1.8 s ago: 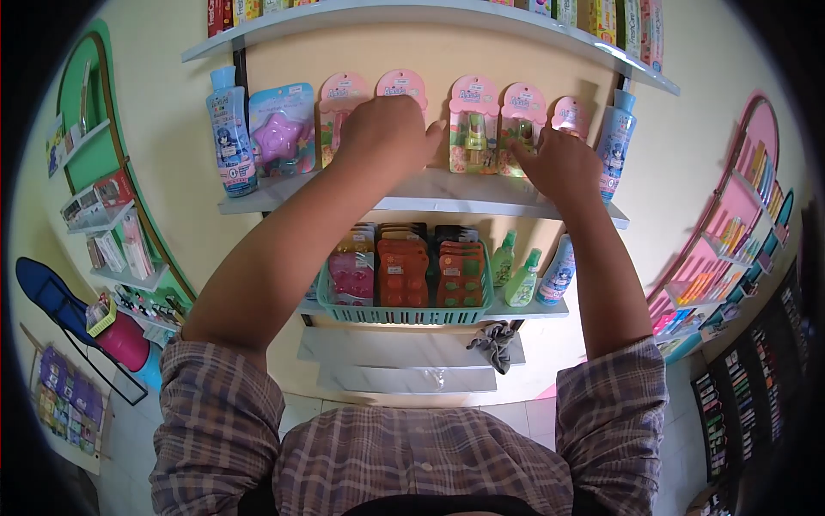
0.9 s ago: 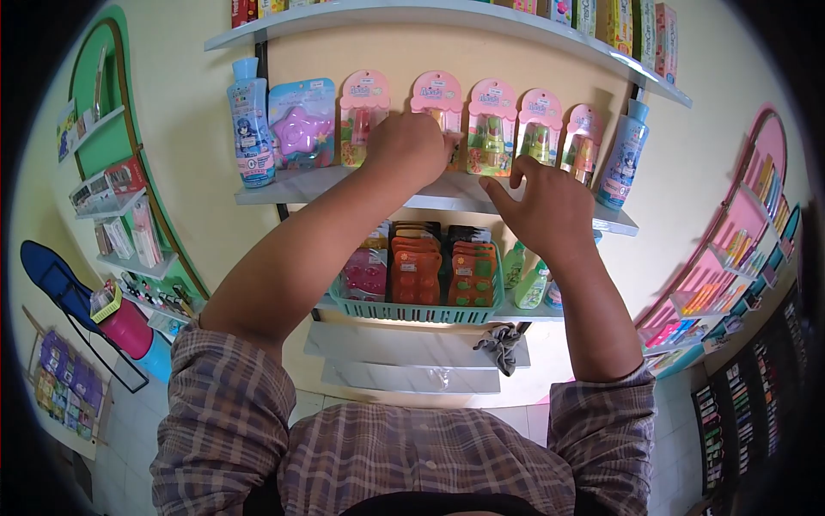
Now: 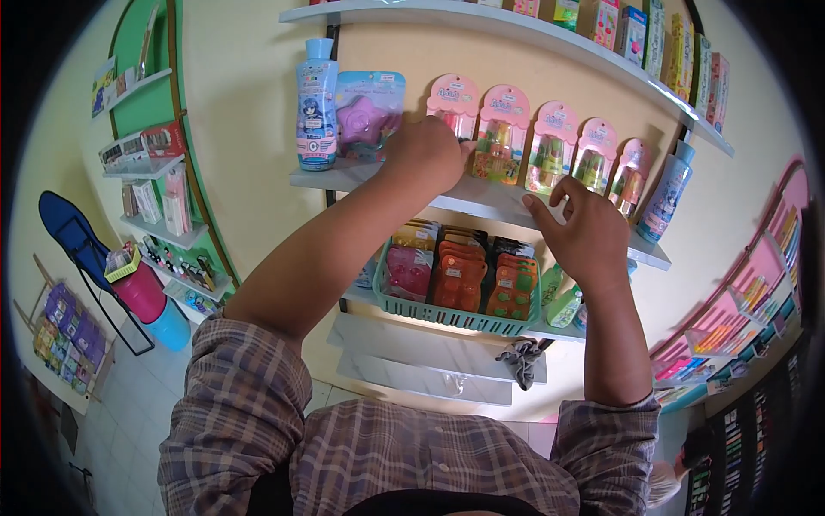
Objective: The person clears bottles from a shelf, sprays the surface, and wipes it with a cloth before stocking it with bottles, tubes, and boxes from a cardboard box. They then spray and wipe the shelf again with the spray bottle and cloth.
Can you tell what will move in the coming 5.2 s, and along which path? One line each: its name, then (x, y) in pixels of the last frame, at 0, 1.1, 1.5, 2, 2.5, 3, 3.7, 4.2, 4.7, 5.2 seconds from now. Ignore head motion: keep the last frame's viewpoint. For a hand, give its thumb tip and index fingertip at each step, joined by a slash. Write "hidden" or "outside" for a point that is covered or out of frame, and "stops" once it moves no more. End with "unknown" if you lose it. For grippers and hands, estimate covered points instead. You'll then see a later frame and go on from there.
blue pack with purple star: (369, 116) (376, 110) (388, 113) stops
pink blister pack with pink bottle: (451, 114) (443, 121) (449, 123) (460, 123) (455, 123) (456, 123) (452, 126) (450, 126) (459, 126) (465, 125)
left hand: (463, 144)/(431, 142) (378, 137)/(377, 108) (383, 132)/(388, 110) (395, 146)/(398, 111) (392, 143)/(395, 109) (390, 146)/(398, 103) (395, 148)/(398, 105) (392, 149)/(394, 108) stops
right hand: (533, 203)/(563, 211) (468, 122)/(455, 103) (477, 117)/(472, 99) (480, 115)/(478, 100) (484, 110)/(480, 100) (476, 119)/(474, 105) (464, 87)/(468, 76) (454, 110)/(457, 79) (464, 86)/(467, 76) (471, 79)/(470, 73)

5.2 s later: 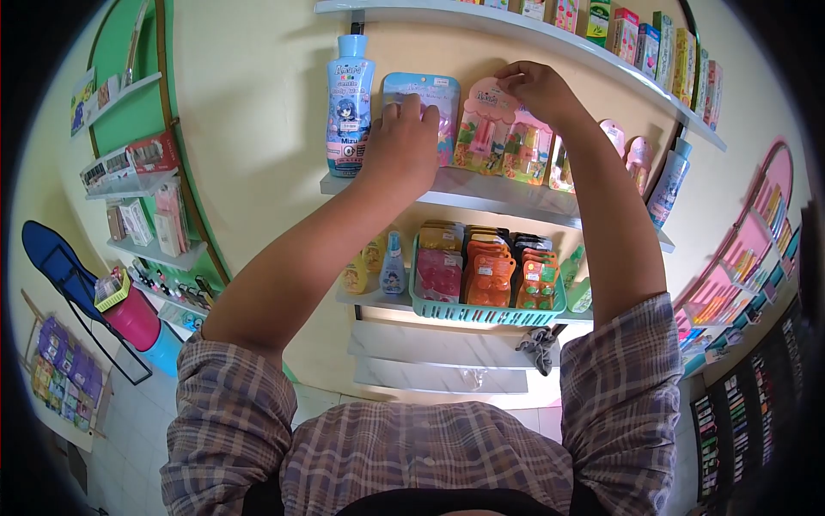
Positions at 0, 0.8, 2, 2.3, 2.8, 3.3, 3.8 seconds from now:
left hand: (429, 152)/(428, 113) (428, 152)/(429, 111) (431, 141)/(430, 99) (363, 145)/(321, 118) (369, 151)/(347, 139) (352, 144)/(352, 143) (347, 144)/(351, 143)
right hand: (500, 83)/(496, 77) (499, 87)/(496, 78) (509, 115)/(506, 97) (540, 352)/(546, 331) (514, 404)/(512, 391) (547, 399)/(545, 392) (681, 285)/(678, 282)

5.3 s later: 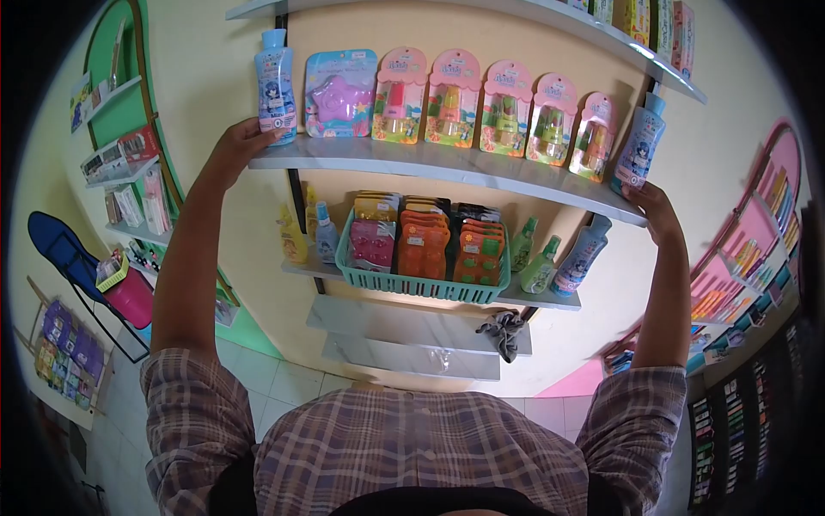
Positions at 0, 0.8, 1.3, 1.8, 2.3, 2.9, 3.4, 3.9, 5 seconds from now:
grey cloth: (503, 332) (503, 332) (503, 332) (429, 326) (493, 322) (495, 332) (488, 329) (480, 339) (475, 332)
tall blue cartoon bottle: (276, 88) hidden hidden (277, 114) stops
left hand: (277, 132)/(282, 124) (225, 267)/(237, 266) (310, 432)/(302, 428) (374, 360)/(369, 352) (513, 339)/(514, 321) (488, 355)/(495, 337) (488, 347)/(477, 320) (475, 363)/(471, 336) (458, 339)/(445, 322)
right hand: (625, 189)/(621, 182) (609, 345)/(597, 347) (494, 370)/(508, 364) (413, 342)/(424, 318) (502, 346)/(503, 330) (509, 358)/(502, 349) (490, 343)/(504, 325) (485, 361)/(489, 340) (515, 343)/(511, 333)

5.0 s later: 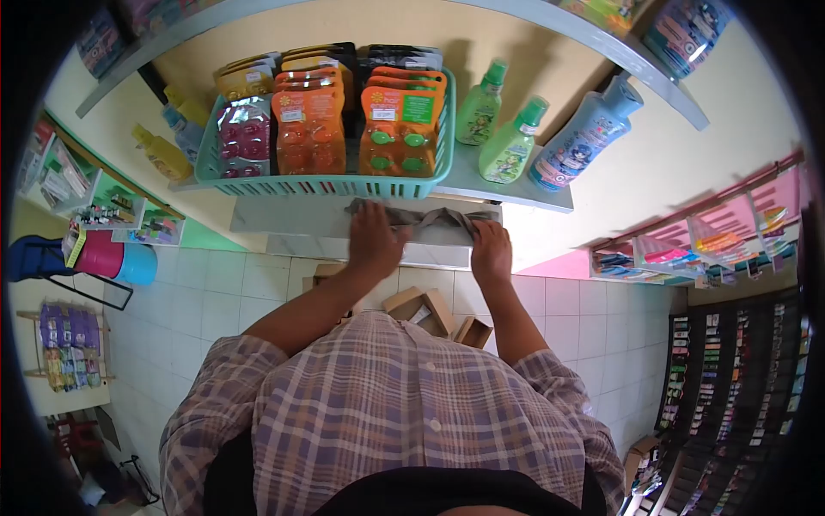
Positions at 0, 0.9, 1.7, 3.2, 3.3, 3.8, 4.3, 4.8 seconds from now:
grey cloth: (428, 219) (403, 230) (261, 212) (292, 218) (299, 217) (365, 226) (377, 224) (456, 229)
left hand: (404, 230)/(386, 207) (395, 236)/(386, 226) (256, 235)/(256, 210) (256, 196)/(257, 188) (261, 194)/(261, 191) (347, 191)/(347, 186) (345, 189)/(343, 178) (422, 187)/(418, 182)
right hand: (480, 236)/(475, 223) (415, 241)/(422, 218) (260, 247)/(268, 215) (325, 252)/(337, 229) (333, 260)/(343, 234) (382, 269)/(392, 238) (396, 267)/(414, 233) (464, 271)/(488, 243)

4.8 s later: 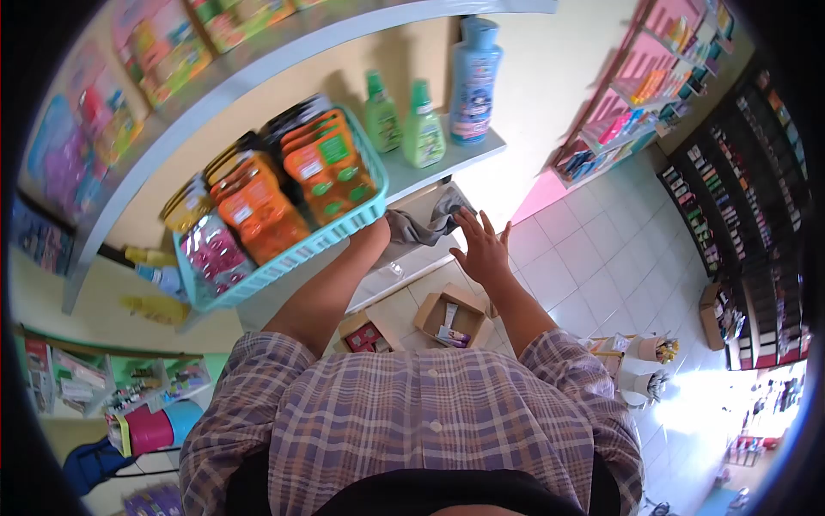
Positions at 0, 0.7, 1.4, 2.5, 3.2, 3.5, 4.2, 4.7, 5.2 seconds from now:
grey cloth: (427, 223) (446, 221) (291, 314) (333, 287) (363, 273) (371, 257) (369, 253) (323, 297) (312, 424)
left hand: (378, 207)/(373, 206) (423, 234)/(427, 210) (274, 329)/(264, 311) (309, 317)/(283, 293) (341, 294)/(316, 269) (357, 260)/(320, 255) (363, 267)/(345, 248) (319, 308)/(309, 295) (306, 423)/(310, 419)
right hand: (455, 252)/(459, 217) (446, 249)/(460, 212) (313, 321)/(301, 287) (367, 285)/(370, 259) (394, 268)/(400, 239) (381, 259)/(384, 227) (389, 276)/(378, 244) (338, 305)/(328, 296) (359, 392)/(357, 384)

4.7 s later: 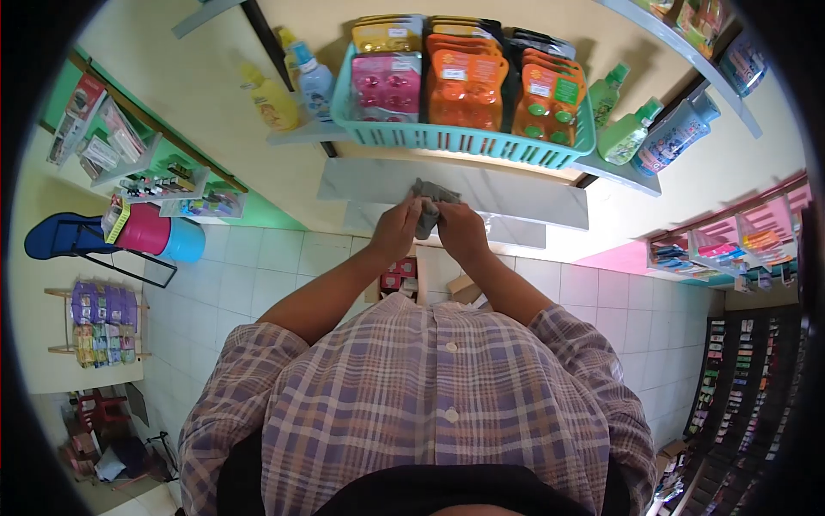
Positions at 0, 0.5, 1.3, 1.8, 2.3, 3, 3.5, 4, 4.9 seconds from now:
grey cloth: (429, 204) (315, 314) (318, 364) (340, 331) (338, 331) (373, 308) (430, 304) (468, 291) (449, 296)
left hand: (420, 210)/(416, 194) (310, 309)/(315, 307) (313, 362)/(314, 359) (339, 328)/(339, 325) (339, 327)/(340, 326) (372, 304)/(373, 299) (430, 301)/(430, 295) (463, 296)/(466, 289) (455, 308)/(458, 305)
right hand: (439, 220)/(434, 206) (392, 310)/(393, 302) (448, 414)/(451, 420) (454, 388)/(460, 397) (474, 394)/(470, 401) (474, 371)/(471, 384) (468, 323)/(475, 322) (469, 318)/(475, 311) (456, 328)/(460, 322)

